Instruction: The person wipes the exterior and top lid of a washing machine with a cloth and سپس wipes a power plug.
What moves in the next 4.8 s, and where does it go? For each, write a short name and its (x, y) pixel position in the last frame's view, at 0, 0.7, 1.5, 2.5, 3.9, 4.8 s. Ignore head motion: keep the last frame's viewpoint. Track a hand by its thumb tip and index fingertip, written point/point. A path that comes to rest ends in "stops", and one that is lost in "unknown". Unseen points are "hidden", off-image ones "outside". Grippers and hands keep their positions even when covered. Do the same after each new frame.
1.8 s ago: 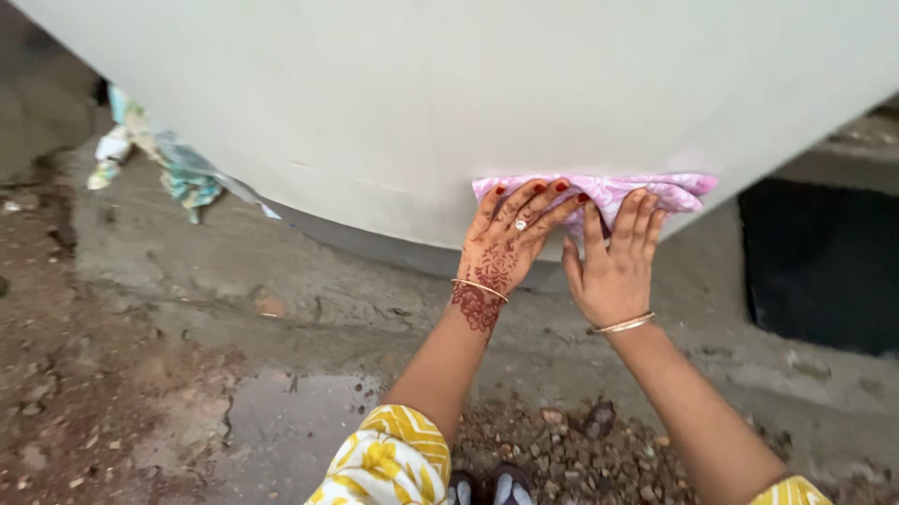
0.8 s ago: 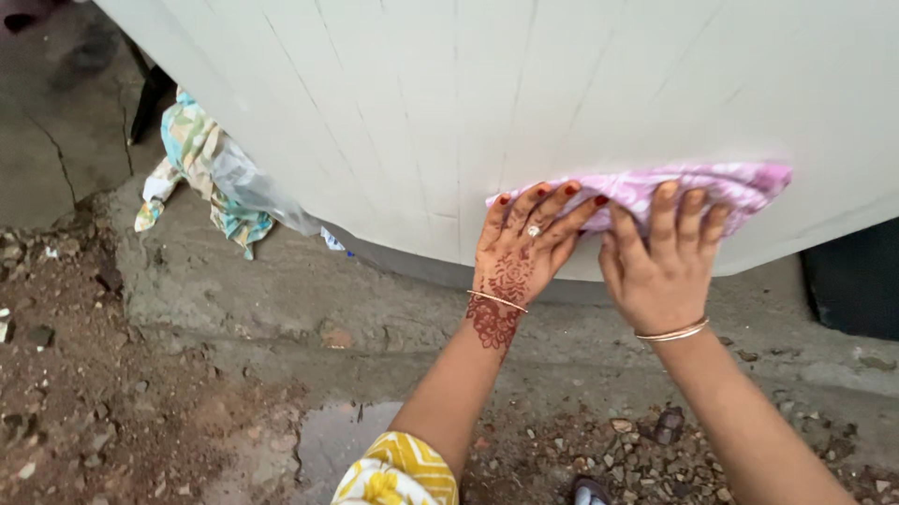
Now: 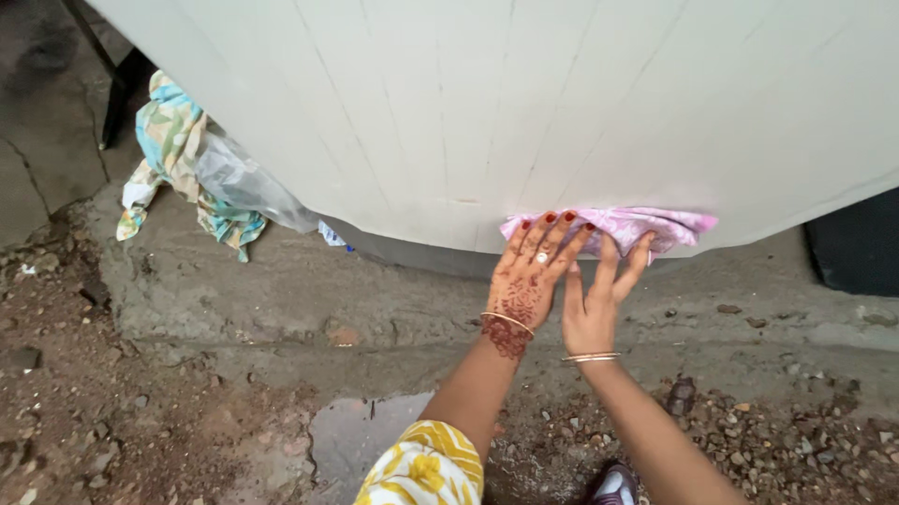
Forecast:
pink patterned cloth: (615, 226) (509, 212) (486, 208) (501, 198) (404, 241) (336, 242)
left hand: (566, 264)/(587, 224) (457, 296)/(482, 249) (396, 307)/(417, 250) (388, 322)/(402, 272) (324, 312)/(362, 285) (253, 275)/(288, 259)
right hand: (573, 264)/(607, 230) (561, 262)/(506, 248) (469, 237)/(459, 222) (501, 251)/(486, 235) (391, 283)/(383, 266) (331, 277)/(319, 255)

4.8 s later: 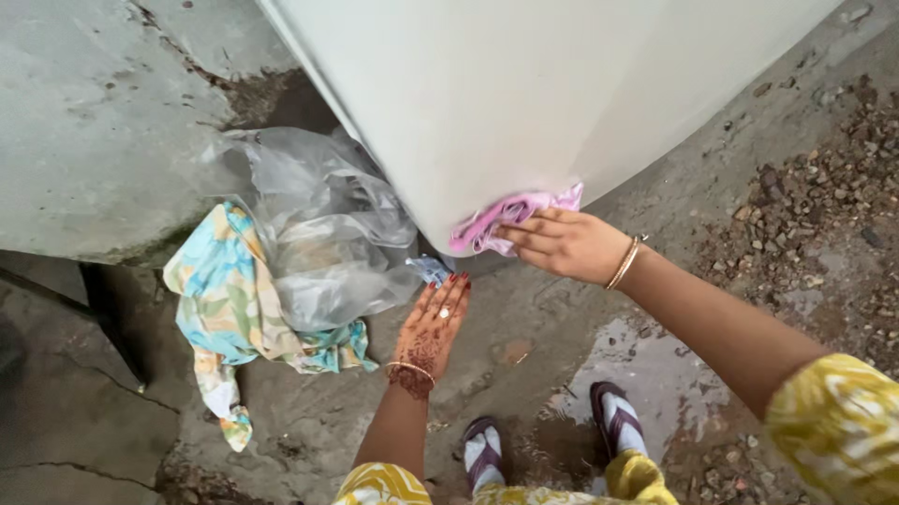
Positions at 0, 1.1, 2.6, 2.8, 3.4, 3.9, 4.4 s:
pink patterned cloth: (511, 219) (536, 330) (495, 282) (475, 250) (473, 247) (502, 252) (505, 241)
left hand: (447, 325)/(464, 284) (420, 452)/(397, 423) (430, 328)/(425, 282) (429, 326)/(428, 281) (431, 320)/(423, 281) (435, 323)/(433, 284) (441, 314)/(439, 279)
right hand: (536, 250)/(507, 242) (551, 330)/(554, 314) (509, 312)/(485, 298) (478, 286)/(455, 273) (468, 274)/(444, 264) (493, 285)/(470, 275) (503, 274)/(473, 263)

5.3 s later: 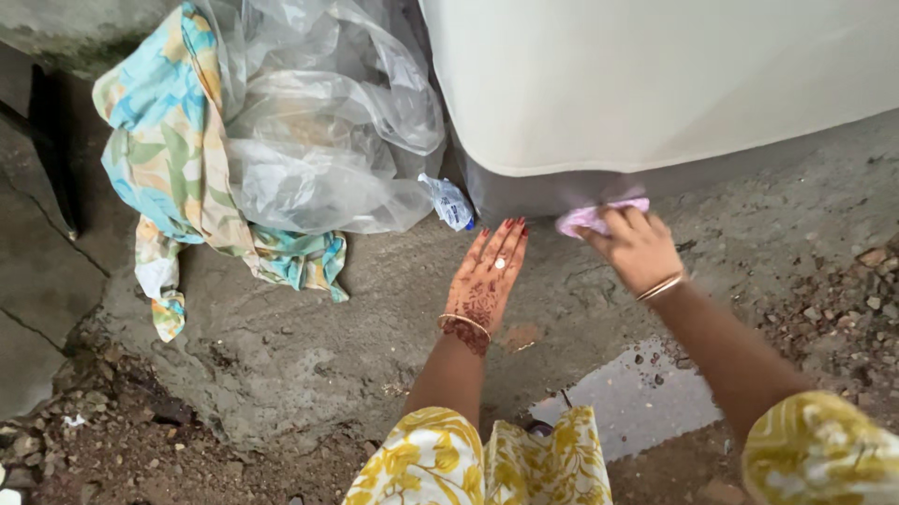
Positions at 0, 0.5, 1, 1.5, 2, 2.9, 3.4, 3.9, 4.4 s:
pink patterned cloth: (598, 217) (581, 235) (646, 222) (652, 218) (659, 186) (798, 157) (843, 136) (847, 130) (838, 133)
left hand: (502, 275)/(521, 230) (519, 285)/(527, 247) (530, 318)/(544, 255) (534, 292)/(560, 250) (631, 253)/(650, 199) (718, 266)/(733, 191) (769, 232)/(816, 157) (789, 229)/(848, 156) (812, 215)/(866, 137)
right hand: (611, 243)/(581, 229) (612, 238)/(614, 207) (694, 226)/(682, 211) (678, 224)/(701, 204) (701, 179)/(694, 176) (838, 148)/(842, 125) (879, 134)/(886, 115) (874, 119)/(891, 104) (858, 129)/(880, 115)

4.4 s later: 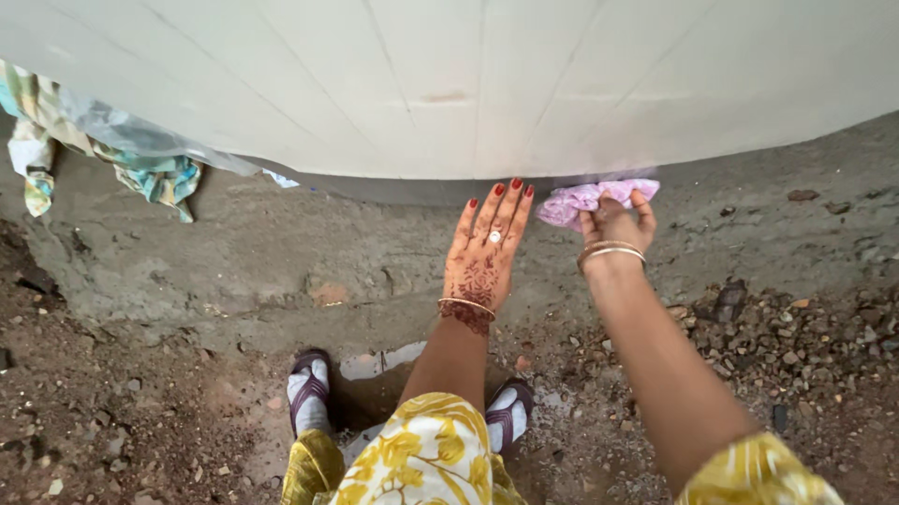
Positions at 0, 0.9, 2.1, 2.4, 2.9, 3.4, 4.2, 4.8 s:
pink patterned cloth: (596, 199) (736, 176) (540, 230) (525, 306) outside hidden hidden hidden
left hand: (486, 247)/(527, 190) (529, 253)/(586, 207) (459, 282)/(483, 229) (371, 341)/(388, 283) outside unknown
right hand: (605, 200)/(635, 196) (799, 158)/(769, 154) (554, 244)/(575, 224) (541, 323)/(567, 294) outside/(651, 471) unknown

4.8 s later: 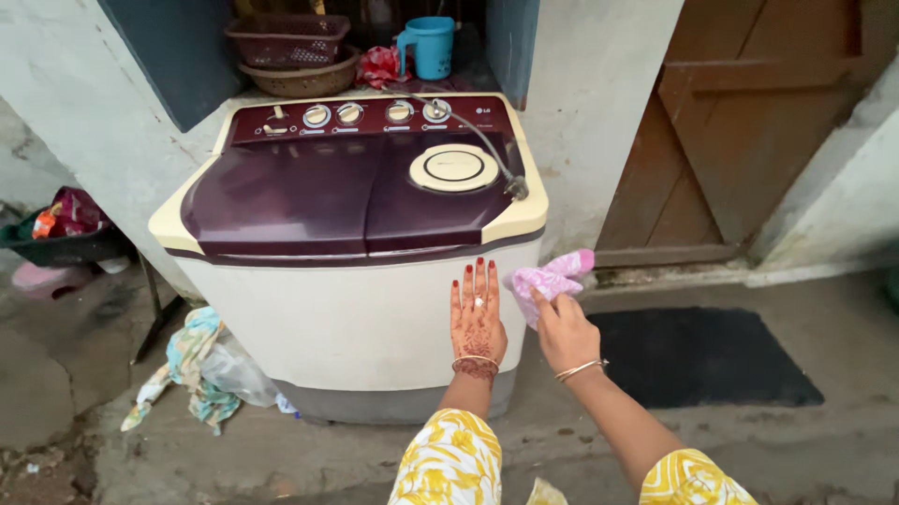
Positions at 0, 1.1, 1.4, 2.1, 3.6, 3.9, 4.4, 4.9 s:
pink patterned cloth: (545, 282) (686, 217) (730, 209) (688, 182) (559, 223) (522, 225) (488, 225) (501, 228)
left hand: (489, 315)/(489, 263) (626, 276)/(622, 231) (673, 274)/(665, 229) (667, 251)/(646, 221) (587, 255)/(566, 245) (545, 264)/(532, 249) (503, 250)/(500, 237) (508, 253)/(506, 239)
right hand: (542, 317)/(532, 289) (695, 251)/(684, 229) (740, 238)/(728, 218) (706, 201)/(694, 188) (579, 227)/(573, 227) (536, 235)/(537, 232) (499, 240)/(495, 230) (501, 249)/(500, 240)

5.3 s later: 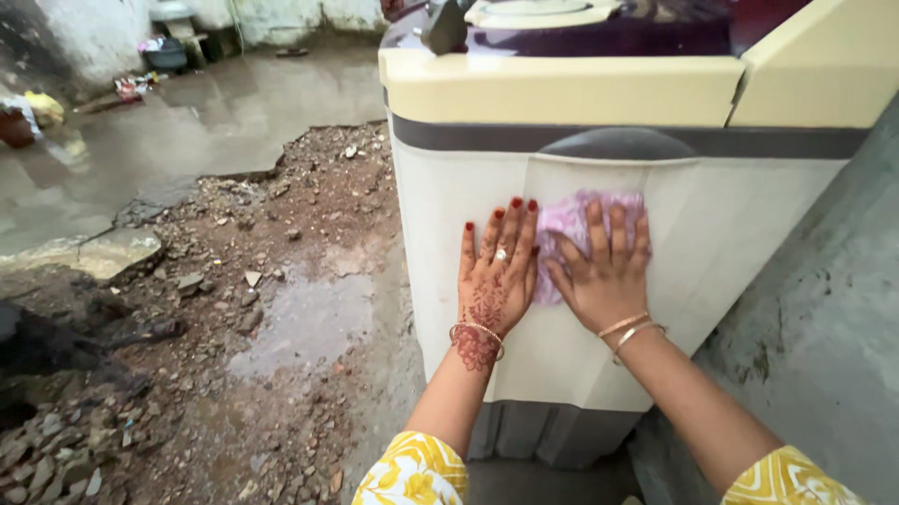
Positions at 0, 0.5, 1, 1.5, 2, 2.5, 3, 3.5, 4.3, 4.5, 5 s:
pink patterned cloth: (583, 233) (558, 174) (592, 56) (563, 102) (487, 110) (579, 108) (612, 81) (605, 75) (615, 62) (592, 57) (759, 45)
left hand: (532, 250)/(532, 204) (519, 234)/(537, 188) (550, 97)/(563, 40) (559, 139)/(552, 74) (492, 130)/(463, 77) (588, 138)/(573, 79) (608, 147)/(597, 76) (598, 137)/(589, 68) (608, 125)/(596, 58) (597, 116)/(583, 49) (734, 107)/(758, 36)
right hand: (549, 260)/(556, 228) (550, 215)/(545, 191) (584, 102)/(597, 49) (577, 140)/(575, 78) (510, 130)/(502, 94) (602, 140)/(604, 83) (614, 134)/(615, 76) (609, 135)/(609, 75) (614, 112)/(612, 51) (610, 106)/(601, 47) (753, 98)/(773, 37)

